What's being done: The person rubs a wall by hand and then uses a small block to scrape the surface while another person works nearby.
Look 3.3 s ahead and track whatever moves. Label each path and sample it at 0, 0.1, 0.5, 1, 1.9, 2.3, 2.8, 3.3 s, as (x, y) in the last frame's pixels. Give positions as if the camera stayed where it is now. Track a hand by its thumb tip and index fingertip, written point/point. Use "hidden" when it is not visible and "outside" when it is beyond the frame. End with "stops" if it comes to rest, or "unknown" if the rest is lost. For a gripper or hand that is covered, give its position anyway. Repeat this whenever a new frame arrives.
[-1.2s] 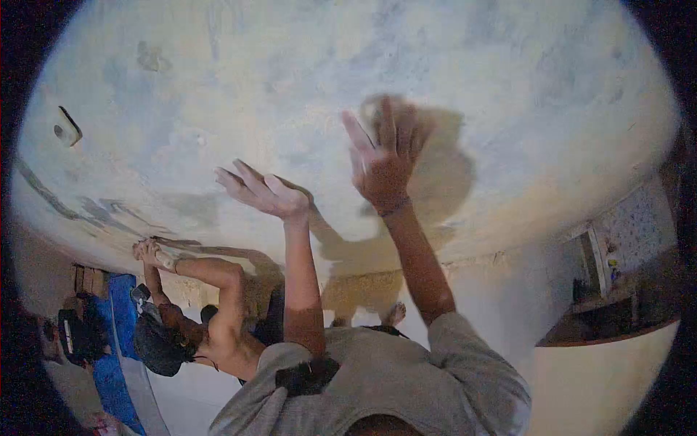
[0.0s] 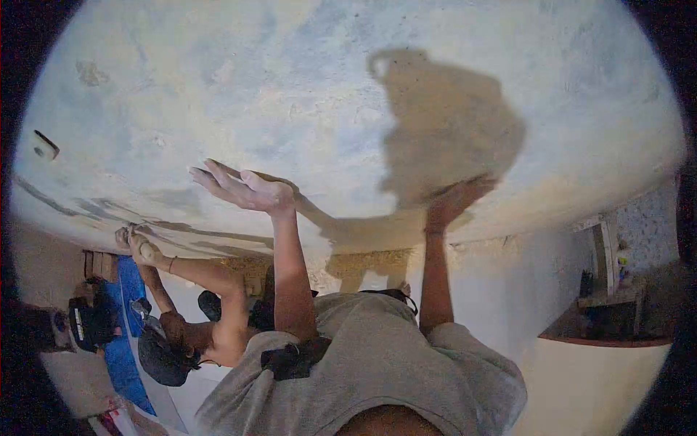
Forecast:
small sanding pad: (466, 190) (484, 166) (468, 198) (460, 198) (447, 198) (423, 188) (435, 105) (434, 106)
left hand: (241, 171)/(205, 159) (242, 174)/(205, 161) (247, 188)/(204, 173) (244, 206)/(198, 189) (244, 202)/(200, 184) (234, 207)/(195, 190) (211, 189)/(179, 175) (236, 187)/(200, 176)
right hand: (451, 175)/(481, 175) (458, 157)/(495, 156) (461, 188)/(489, 185) (501, 201)/(524, 196) (438, 186)/(466, 178) (399, 182)/(431, 160) (378, 109)/(410, 66) (411, 107)/(438, 73)

